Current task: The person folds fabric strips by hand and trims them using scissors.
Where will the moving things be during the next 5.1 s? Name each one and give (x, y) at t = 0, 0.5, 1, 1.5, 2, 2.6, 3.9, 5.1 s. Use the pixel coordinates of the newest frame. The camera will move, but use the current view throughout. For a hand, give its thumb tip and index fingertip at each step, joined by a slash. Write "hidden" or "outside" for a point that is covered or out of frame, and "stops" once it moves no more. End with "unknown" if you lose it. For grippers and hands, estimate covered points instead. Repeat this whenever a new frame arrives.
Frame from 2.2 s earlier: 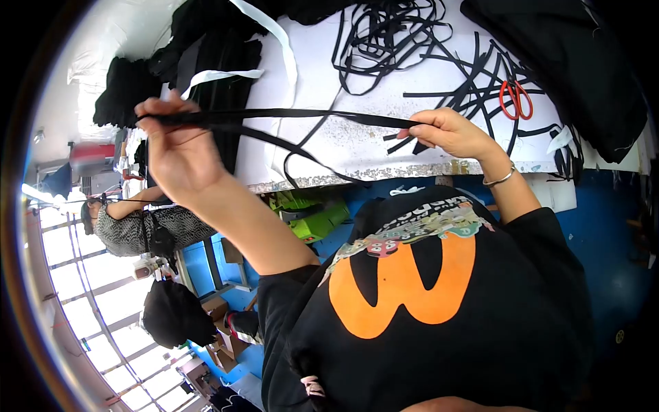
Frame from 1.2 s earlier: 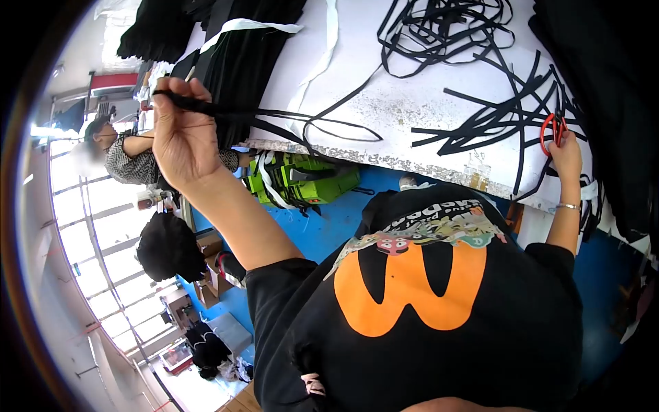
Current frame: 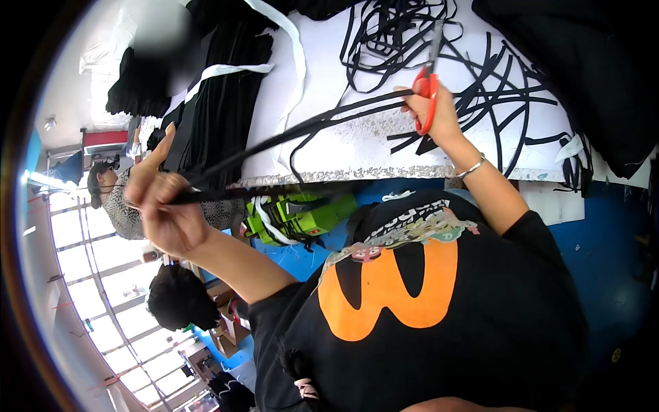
red-handled scissors: (429, 80) (330, 123) (331, 91) (415, 136) (422, 150) (438, 149) hidden hidden
long black fabric strip: (242, 158) (338, 176) (373, 161) (317, 107) (365, 114) (377, 120) (221, 143) (289, 107)
left hand: (138, 203)/(132, 191) (343, 153)/(344, 149) (372, 159)/(375, 153) (328, 145)/(327, 142) (365, 146)/(365, 144) (376, 155)/(378, 154) (192, 143)/(194, 133) (292, 91)/(275, 83)
right hand: (400, 96)/(417, 95) (355, 105)/(353, 86) (362, 98)/(374, 70) (492, 126)/(434, 190) (482, 153)/(438, 204) (469, 162)/(471, 206) (248, 144)/(245, 134) (311, 84)/(299, 71)

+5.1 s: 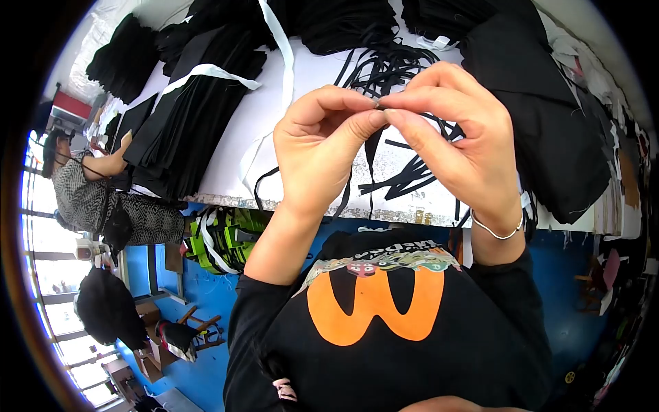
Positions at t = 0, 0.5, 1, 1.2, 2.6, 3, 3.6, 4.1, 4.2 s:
long black fabric strip: (375, 129) (363, 121) (346, 95) (338, 88) (413, 54) (394, 55) (374, 57) (361, 58) (368, 58)
left hand: (378, 116)/(366, 103) (348, 113)/(352, 100) (343, 96)/(370, 104) (339, 95)/(365, 106) (437, 10)/(436, 1) unknown
right hand: (407, 119)/(402, 105) (394, 112)/(382, 101) (359, 90)/(357, 88) (346, 68)/(343, 74) outside unknown

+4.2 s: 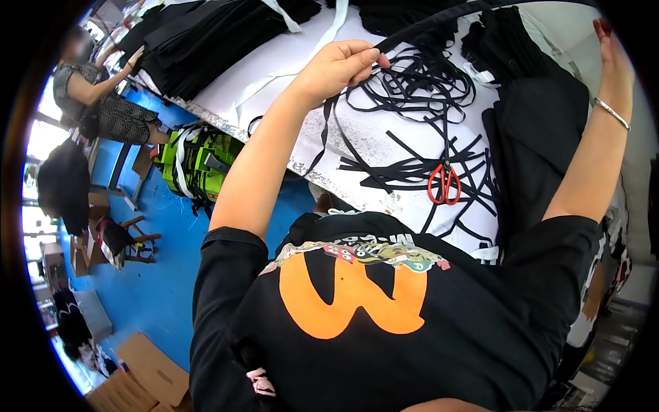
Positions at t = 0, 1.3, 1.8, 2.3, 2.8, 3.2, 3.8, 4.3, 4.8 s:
long black fabric strip: (412, 32) (391, 51) (418, 55) (400, 24) (380, 22) (378, 136) (323, 58) (351, 62) (351, 66)
left hand: (379, 53)/(386, 66) (379, 57)/(386, 67) (397, 52)/(399, 80) (347, 13)/(363, 47) (323, 6)/(331, 33) (252, 138)/(285, 126) (317, 61)/(322, 66) (350, 74)/(349, 75) (350, 77)/(347, 81)

